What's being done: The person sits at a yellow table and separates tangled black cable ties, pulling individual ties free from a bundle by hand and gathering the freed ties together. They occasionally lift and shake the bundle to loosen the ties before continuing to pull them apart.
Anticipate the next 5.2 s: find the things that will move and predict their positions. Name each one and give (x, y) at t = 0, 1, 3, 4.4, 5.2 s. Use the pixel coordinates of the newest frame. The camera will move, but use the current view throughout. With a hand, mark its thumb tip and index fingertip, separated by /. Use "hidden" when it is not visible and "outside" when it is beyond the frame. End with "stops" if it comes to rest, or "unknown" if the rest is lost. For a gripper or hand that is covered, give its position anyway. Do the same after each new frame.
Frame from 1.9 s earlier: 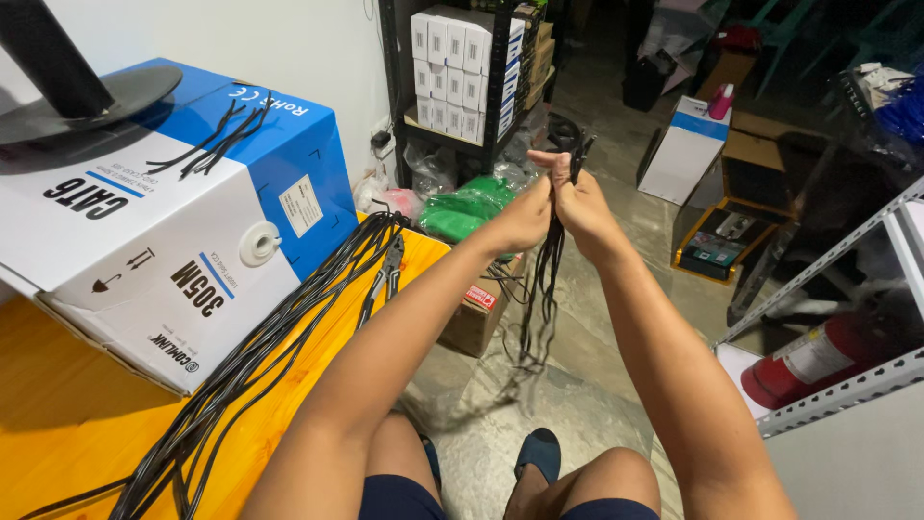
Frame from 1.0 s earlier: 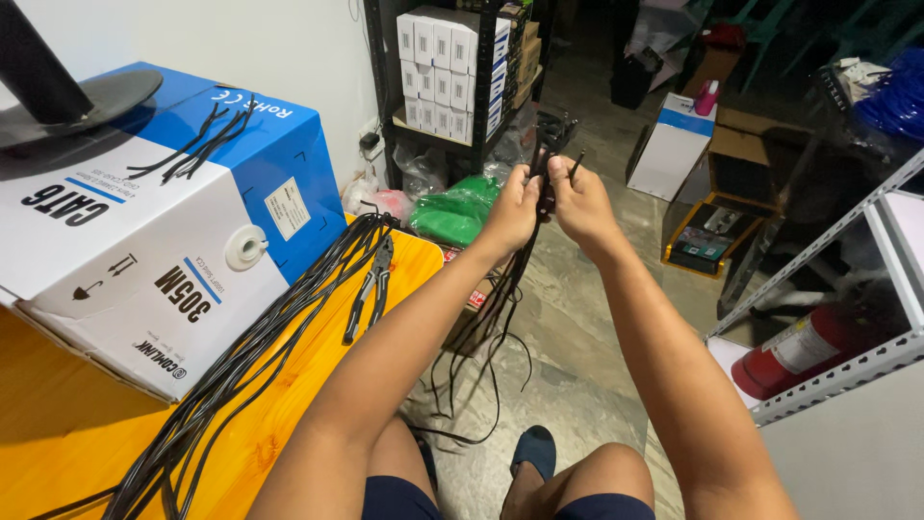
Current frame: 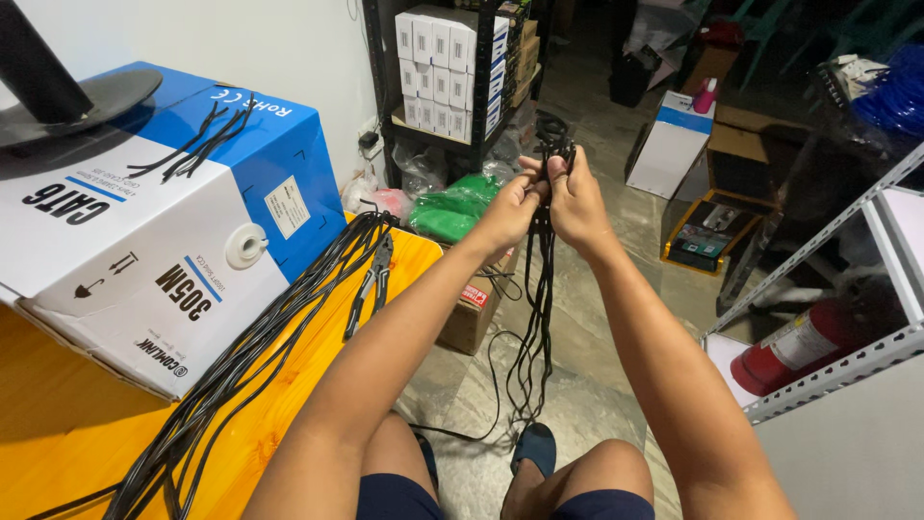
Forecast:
bundle of black cable ties: (541, 274) (533, 263) (503, 266) (511, 262) (504, 277)
single black cable tie: (488, 430) (488, 430) (488, 430) (478, 378) (582, 269)
left hand: (544, 184)/(555, 176) (535, 166)/(539, 166) unknown
right hand: (556, 155)/(549, 161) (556, 156)/(557, 167) (456, 400)/(470, 390) (479, 463)/(475, 457) (588, 339)/(579, 337)

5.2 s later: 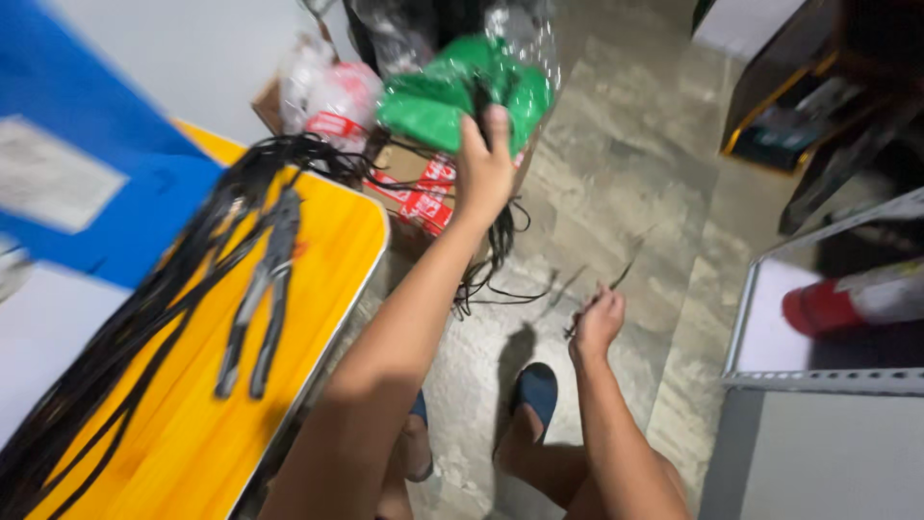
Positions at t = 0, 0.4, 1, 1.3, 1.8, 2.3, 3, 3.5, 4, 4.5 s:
bundle of black cable ties: (500, 224) (499, 251) (469, 276) (460, 275) (459, 273) (474, 267) (466, 276) (476, 274) (490, 268) (480, 267)
single black cable tie: (609, 289) (537, 276) (489, 233) hidden hidden hidden hidden hidden hidden hidden
left hand: (497, 115)/(490, 116) (567, 137)/(577, 146) (517, 130)/(550, 145) (510, 121)/(522, 146) (494, 98)/(524, 138) (511, 98)/(535, 123) (512, 105)/(527, 141) (524, 110)/(539, 116) (514, 110)/(541, 108) (517, 92)/(541, 103)
right hand: (607, 287)/(595, 282) (529, 265)/(519, 258) (576, 142)/(564, 138) (524, 91)/(532, 78) (508, 88)/(522, 78) (516, 86)/(536, 17) (528, 111)/(487, 56) (543, 79)/(525, 70) (557, 61)/(522, 74) (529, 82)/(511, 103)

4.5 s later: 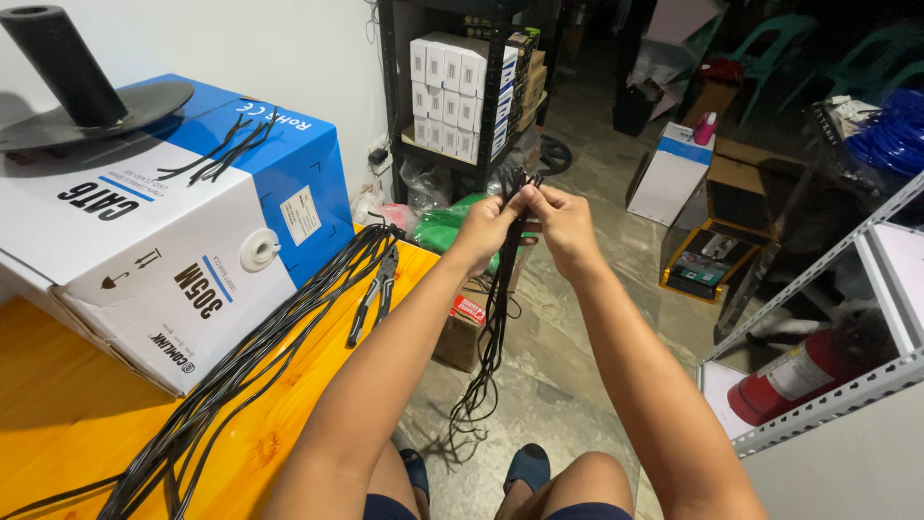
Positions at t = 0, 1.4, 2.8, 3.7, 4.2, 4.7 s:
bundle of black cable ties: (500, 296) (508, 301) (514, 299) (516, 305) (525, 298) (511, 308)
left hand: (522, 196)/(534, 204) (511, 189)/(522, 191) (519, 207)/(537, 213) (530, 178)/(547, 187) (534, 196)/(548, 205) (551, 208)/(553, 222)
right hand: (530, 188)/(520, 199) (550, 171)/(543, 187) (525, 179)/(525, 188) (537, 169)/(525, 175) (544, 166)/(543, 185) (562, 155)/(541, 188)

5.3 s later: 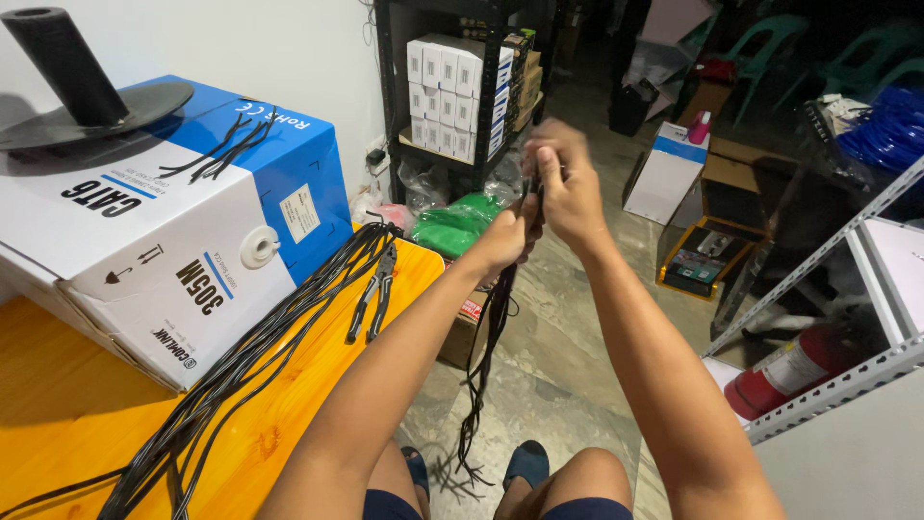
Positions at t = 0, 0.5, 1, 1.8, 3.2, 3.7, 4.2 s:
bundle of black cable ties: (500, 300) (488, 307) (479, 314) (459, 337) (471, 335) (509, 258) (487, 317)
left hand: (535, 193)/(538, 223) (521, 194)/(525, 223) (514, 220)/(517, 228) (481, 256)/(485, 266) (477, 251)/(484, 265) (520, 145)/(516, 160) (509, 195)/(500, 205)
right hand: (541, 148)/(534, 149) (521, 169)/(506, 178) (500, 194)/(496, 182) (474, 243)/(471, 247) (466, 306)/(462, 308) (473, 345)/(470, 366) (490, 375)/(493, 366)

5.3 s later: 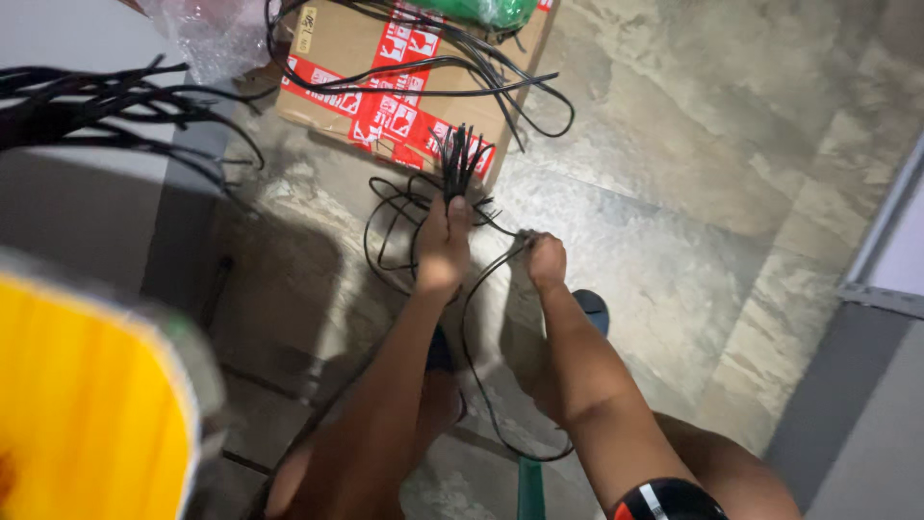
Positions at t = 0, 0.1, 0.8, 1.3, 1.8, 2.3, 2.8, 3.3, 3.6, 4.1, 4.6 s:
bundle of black cable ties: (433, 224) (432, 224) (447, 230) (445, 235) (470, 238) (487, 292) (438, 273) (402, 306) (412, 302) (412, 312) (405, 305)
left hand: (460, 202)/(464, 210) (459, 202)/(462, 207) (483, 218)/(485, 225) (476, 236)/(476, 246) (506, 178)/(507, 166) (460, 91)/(512, 120) (411, 88)/(450, 101) (380, 117)/(405, 119) (366, 126)/(395, 118) (364, 137)/(402, 98) (346, 124)/(394, 102)
right hand: (524, 232)/(523, 232) (528, 220)/(531, 227) (519, 262)/(507, 237) (518, 248)/(533, 248) (562, 160)/(577, 153) unknown

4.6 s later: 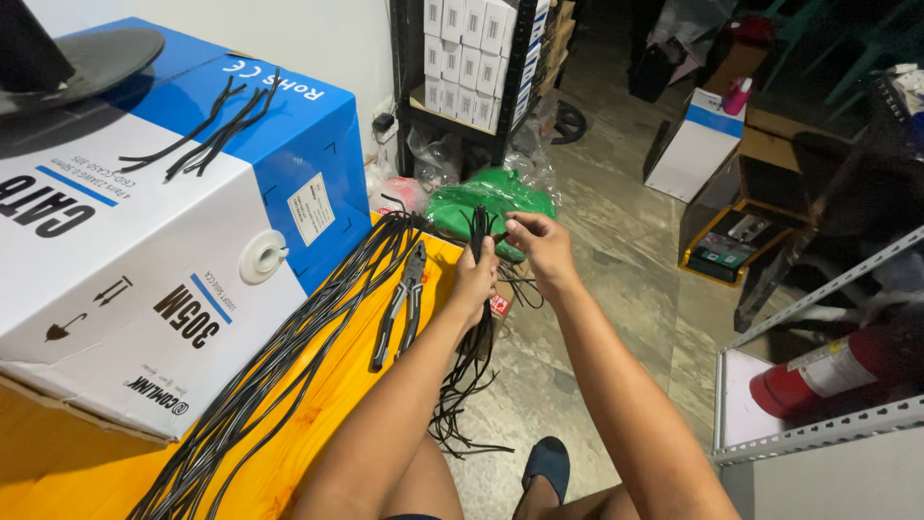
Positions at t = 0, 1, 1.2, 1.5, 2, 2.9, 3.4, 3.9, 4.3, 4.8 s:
left hand: (488, 239)/(497, 241) (485, 235)/(496, 241) (492, 240)/(501, 245) (503, 243)/(512, 249) (490, 238)/(496, 246) (507, 248)/(514, 264) (499, 240)/(510, 246) (510, 242)/(513, 240) (504, 244)/(514, 238) (506, 243)/(519, 246)
right hand: (510, 225)/(508, 215) (524, 228)/(521, 235) (530, 220)/(526, 211) (504, 226)/(505, 220) (519, 226)/(523, 225) (510, 225)/(512, 224) (519, 227)/(510, 225) (515, 222)/(512, 227) (511, 226)/(513, 227) (502, 226)/(494, 218)

